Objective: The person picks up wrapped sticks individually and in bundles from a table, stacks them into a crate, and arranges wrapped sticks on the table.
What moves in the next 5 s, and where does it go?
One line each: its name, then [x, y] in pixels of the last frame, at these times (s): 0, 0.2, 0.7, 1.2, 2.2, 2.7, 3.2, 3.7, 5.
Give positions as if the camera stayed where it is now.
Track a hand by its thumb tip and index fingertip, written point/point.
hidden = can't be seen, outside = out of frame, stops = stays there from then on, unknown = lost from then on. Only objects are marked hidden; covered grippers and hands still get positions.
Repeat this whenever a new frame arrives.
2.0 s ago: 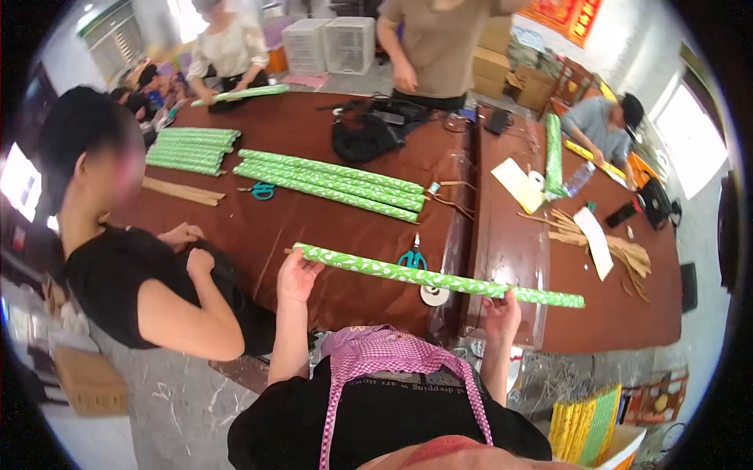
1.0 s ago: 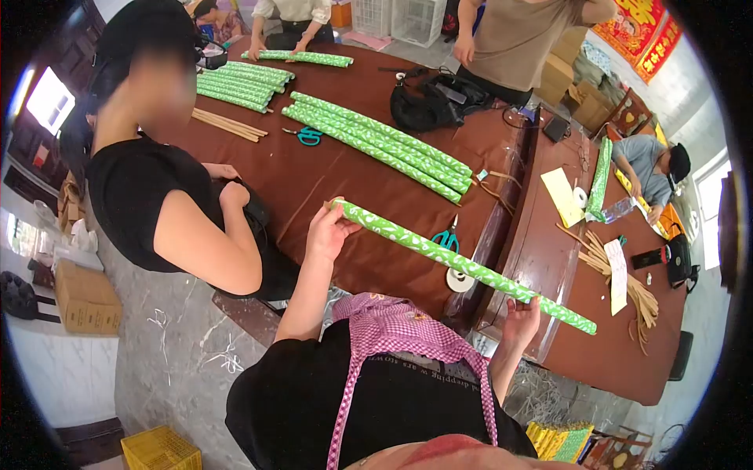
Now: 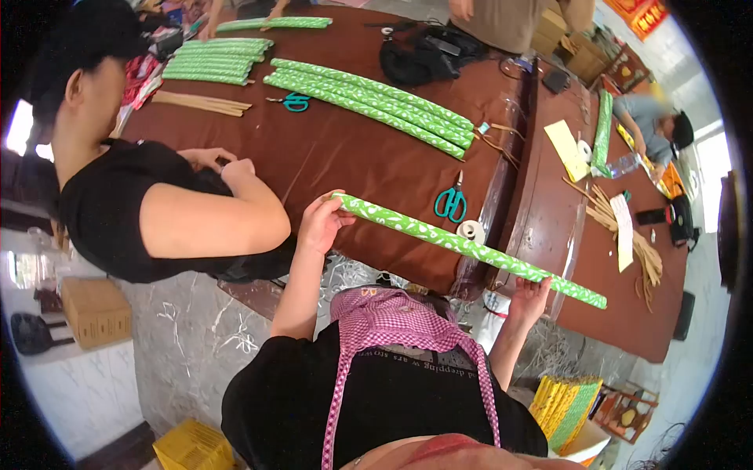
green patterned wrapped stick: [473, 249] [471, 248] [506, 272] [523, 413] [566, 406] [586, 416] [599, 413] stops
left hand: [335, 200]/[342, 192] [331, 204]/[338, 197] [384, 184]/[389, 177] [506, 330]/[507, 322] [573, 316]/[572, 312] [604, 378]/[603, 371] [622, 375]/[621, 370] [620, 378]/[619, 376] [606, 385]/[609, 385]
right hand: [551, 280]/[544, 272] [548, 274]/[540, 267] [549, 307]/[545, 297] [527, 437]/[526, 431] [568, 427]/[567, 423] [581, 425]/[582, 422] [589, 427]/[588, 423] [583, 428]/[576, 427] [569, 419]/[566, 419]

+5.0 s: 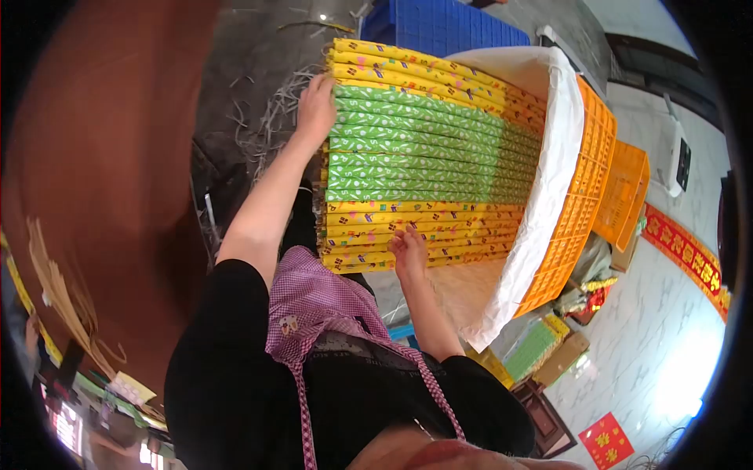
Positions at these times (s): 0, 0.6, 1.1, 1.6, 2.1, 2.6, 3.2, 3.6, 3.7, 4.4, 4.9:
left hand: [329, 96]/[333, 79] [299, 357]/[296, 353] [321, 391]/[320, 389] [333, 417]/[332, 414] [379, 401]/[379, 398] [365, 400]/[365, 396] [363, 412]/[365, 410] [335, 424]/[335, 422] [333, 415]/[334, 413] [277, 451]/[275, 449] [259, 451]/[257, 450]
right hand: [406, 234]/[407, 228] [369, 246]/[368, 248] [375, 309]/[379, 306] [306, 383]/[308, 381] outside outside outside outside outside [243, 458]/[241, 459] [241, 457]/[240, 457]

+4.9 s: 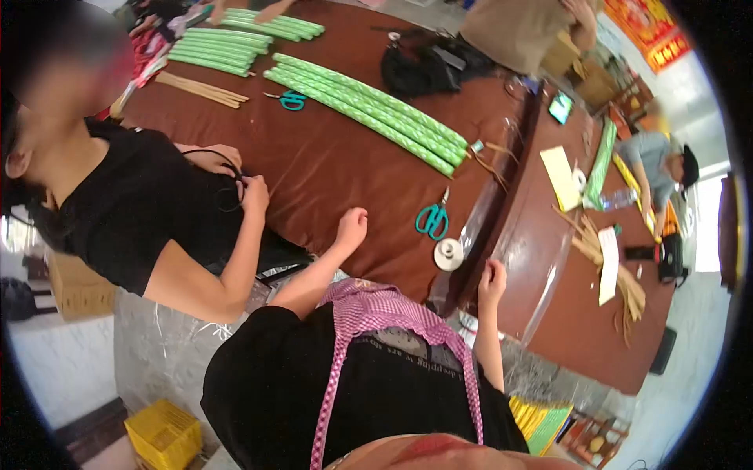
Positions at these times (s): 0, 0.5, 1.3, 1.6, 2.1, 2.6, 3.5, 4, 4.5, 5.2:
left hand: [363, 216]/[364, 212] [370, 222]/[370, 215] [373, 225]/[370, 215] [385, 218]/[381, 210] [484, 424]/[537, 378] outside [397, 178]/[392, 171] [366, 227]/[356, 204] [363, 225]/[357, 201] [358, 225]/[351, 198]
right hand: [491, 266]/[491, 262] [492, 268]/[493, 263] [497, 273]/[499, 268] [497, 273]/[500, 269] [495, 273]/[498, 268] [494, 273]/[496, 268] [496, 270]/[498, 265] [496, 270]/[498, 265] [490, 254]/[494, 245] [441, 135]/[444, 121]

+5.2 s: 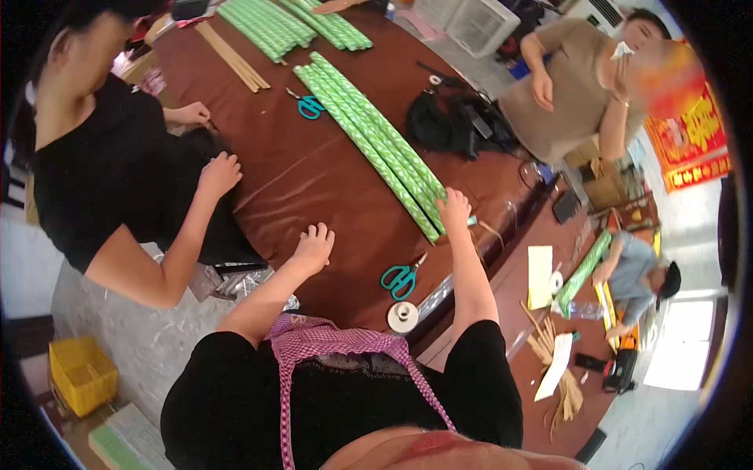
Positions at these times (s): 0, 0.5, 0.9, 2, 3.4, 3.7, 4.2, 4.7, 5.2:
green patterned wrapped stick: [386, 127] [384, 130] [358, 175] [354, 239] [366, 283] [373, 289] [378, 292] [370, 272] [369, 277]
left hand: [326, 261]/[329, 233] [325, 262]/[329, 233] [362, 230]/[362, 230] [342, 183]/[352, 189] [338, 248]/[345, 259] [334, 208]/[331, 207] [378, 178]/[390, 165] [374, 161]/[389, 150] [372, 161]/[388, 151]
right hand: [440, 201]/[449, 188] [437, 206]/[441, 203] [396, 272]/[386, 276] [389, 379]/[387, 369] [411, 336]/[404, 328] [412, 338]/[404, 328] [416, 335]/[410, 324] [409, 310]/[404, 301] [412, 315]/[406, 305]

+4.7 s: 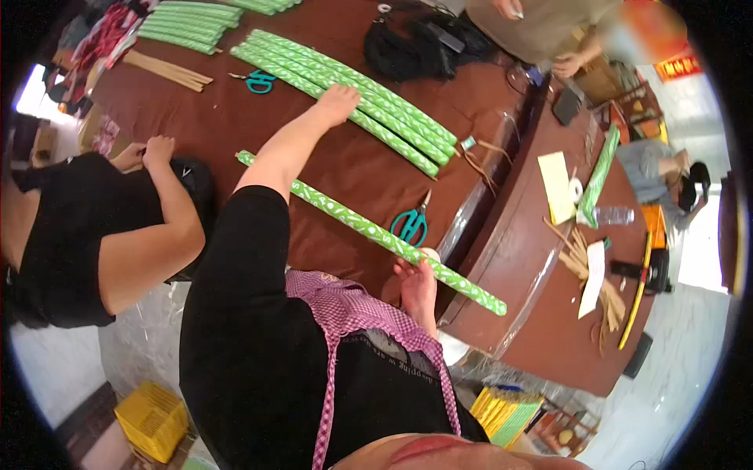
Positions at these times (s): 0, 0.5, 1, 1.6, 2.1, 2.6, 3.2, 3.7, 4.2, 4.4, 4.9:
green patterned wrapped stick: [372, 230] [374, 235] [373, 234] [406, 242] [465, 298] hidden hidden hidden hidden hidden hidden
bundle of green wrapped sticks: [341, 103] [337, 102] [359, 104] [455, 222] [484, 308] [459, 318] [450, 322] [448, 332] [504, 356] [502, 348] [518, 362]
left hand: [343, 110]/[354, 94] [341, 112]/[354, 96] [363, 118]/[380, 102] [444, 235]/[452, 214] [473, 302]/[481, 288] [454, 309]/[462, 299] [445, 324]/[454, 271] [372, 330]/[395, 311] [397, 350]/[427, 318] [401, 345]/[422, 320] [357, 329]/[393, 289]
right hand: [425, 260]/[418, 250] [429, 265]/[421, 254] [435, 266]/[426, 255] [465, 267]/[453, 255] [494, 294]/[487, 283] [473, 309]/[471, 297] [466, 303]/[464, 293] [511, 309]/[502, 295] [479, 348]/[481, 290] [480, 334]/[474, 290] [516, 347]/[517, 310]

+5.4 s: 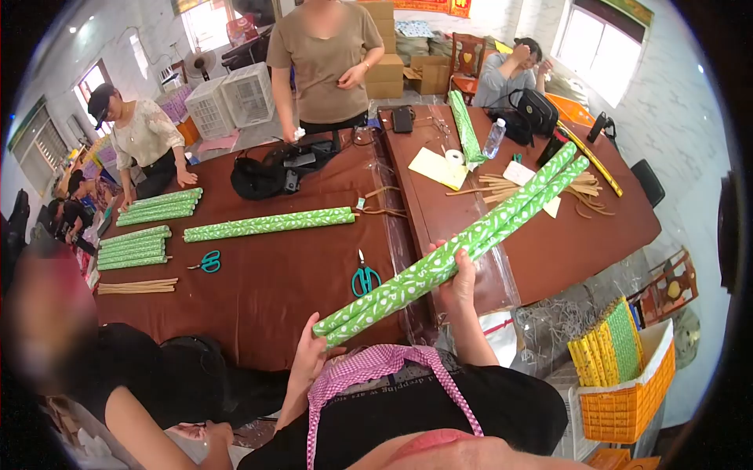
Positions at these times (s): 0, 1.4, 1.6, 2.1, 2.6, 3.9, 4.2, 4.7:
bundle of green wrapped sticks: [453, 256] [482, 307] [493, 323] [544, 412] [580, 395] [648, 320] [648, 314] [643, 317]
left hand: [328, 338]/[322, 316] [329, 308]/[337, 307] [349, 310]/[357, 309] [481, 367]/[480, 365] [539, 367]/[535, 364] [643, 281]/[638, 280] [645, 273]/[641, 274] [635, 281]/[633, 283]
right hand: [463, 250]/[455, 239] [488, 308]/[476, 295] [497, 325]/[487, 314] [550, 413]/[543, 405] [583, 394]/[577, 387] [647, 325]/[643, 320] [650, 324]/[644, 320] [646, 330]/[641, 328]

